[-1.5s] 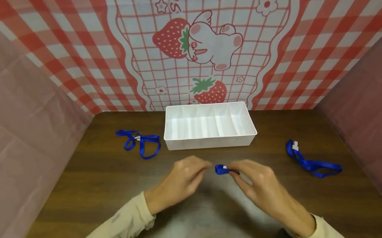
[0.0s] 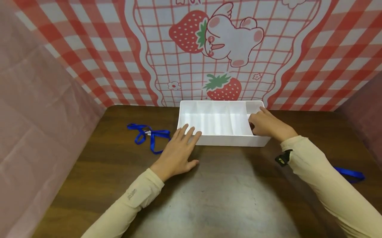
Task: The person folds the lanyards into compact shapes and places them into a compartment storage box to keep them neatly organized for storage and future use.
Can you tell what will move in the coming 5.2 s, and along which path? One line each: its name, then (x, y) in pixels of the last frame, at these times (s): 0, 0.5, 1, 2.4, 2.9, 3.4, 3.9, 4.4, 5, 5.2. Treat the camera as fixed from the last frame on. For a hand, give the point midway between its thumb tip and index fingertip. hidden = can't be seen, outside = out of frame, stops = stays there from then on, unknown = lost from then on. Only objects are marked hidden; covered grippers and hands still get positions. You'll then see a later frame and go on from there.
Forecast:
blue lanyard with white clip: (343, 171) (343, 171) (321, 163) (285, 218) (266, 218) (259, 226) (261, 210) (245, 196) (240, 191) (232, 190)
left hand: (204, 147) (204, 147) (204, 147) (241, 165) (238, 186) (230, 189) (197, 184) (162, 175) (156, 171) (152, 169)
right hand: (257, 129) (273, 134) (320, 159) (262, 182) (254, 187) (244, 195) (260, 192) (277, 185) (296, 181) (303, 187)

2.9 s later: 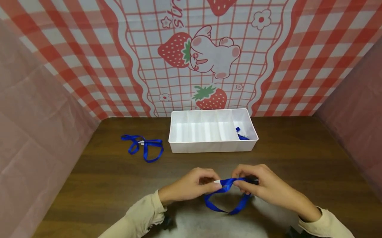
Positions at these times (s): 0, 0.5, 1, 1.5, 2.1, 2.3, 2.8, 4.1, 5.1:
blue lanyard with white clip: (228, 192) (220, 196) (222, 185) (214, 177) (210, 175) (204, 175) (199, 176) (190, 181) (196, 184)
left hand: (224, 185) (215, 186) (184, 183) (154, 177) (148, 174) (144, 173) (132, 175) (116, 182) (159, 176)
right hand: (237, 184) (227, 191) (241, 187) (258, 181) (274, 177) (281, 182) (282, 180) (272, 177) (263, 178)

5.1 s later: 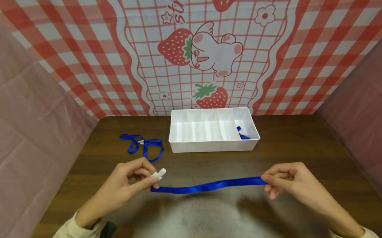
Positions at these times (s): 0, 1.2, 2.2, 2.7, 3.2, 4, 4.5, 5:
blue lanyard with white clip: (202, 188) (211, 195) (211, 178) (212, 178) (214, 179) (214, 179) (214, 180) (214, 185)
left hand: (161, 177) (214, 185) (225, 176) (227, 180) (222, 179) (214, 179) (200, 181) (188, 184)
right hand: (266, 178) (237, 180) (226, 177) (230, 176) (235, 176) (240, 177) (249, 177) (257, 180)

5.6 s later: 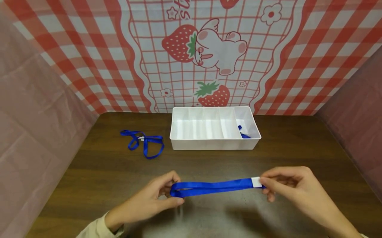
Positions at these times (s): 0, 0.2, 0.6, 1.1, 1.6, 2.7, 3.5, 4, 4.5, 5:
blue lanyard with white clip: (216, 187) (215, 190) (218, 190) (211, 183) (214, 187) (205, 202) (205, 209) (211, 212) (212, 206) (209, 190)
left hand: (185, 195) (183, 201) (183, 195) (176, 169) (177, 184) (173, 208) (172, 217) (185, 215) (196, 207) (205, 187)
right hand: (265, 181) (265, 183) (267, 184) (258, 189) (263, 189) (250, 188) (249, 193) (247, 197) (242, 197) (229, 185)

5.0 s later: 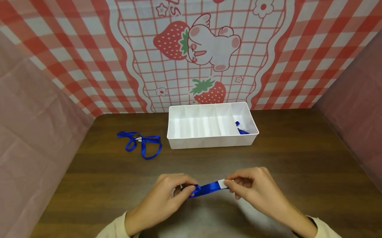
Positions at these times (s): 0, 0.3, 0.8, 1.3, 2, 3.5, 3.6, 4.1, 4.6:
blue lanyard with white clip: (207, 189) (209, 177) (208, 173) (208, 172) (210, 165) (223, 162) (222, 161) (221, 172) (218, 176)
left hand: (202, 186) (211, 173) (215, 168) (215, 166) (209, 166) (205, 164) (204, 163) (204, 179) (204, 178)
right hand: (227, 182) (220, 173) (217, 168) (215, 171) (222, 165) (247, 158) (246, 159) (242, 165) (241, 170)

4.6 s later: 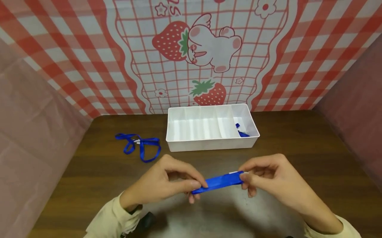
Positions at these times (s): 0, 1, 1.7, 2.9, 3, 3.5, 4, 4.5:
blue lanyard with white clip: (219, 182) (224, 190) (214, 180) (222, 194) (220, 196) (227, 163) (231, 137) (218, 126)
left hand: (205, 184) (225, 196) (223, 176) (219, 195) (218, 197) (197, 151) stops
right hand: (243, 175) (232, 186) (223, 178) (228, 195) (228, 197) (236, 165) (238, 139) (226, 126)

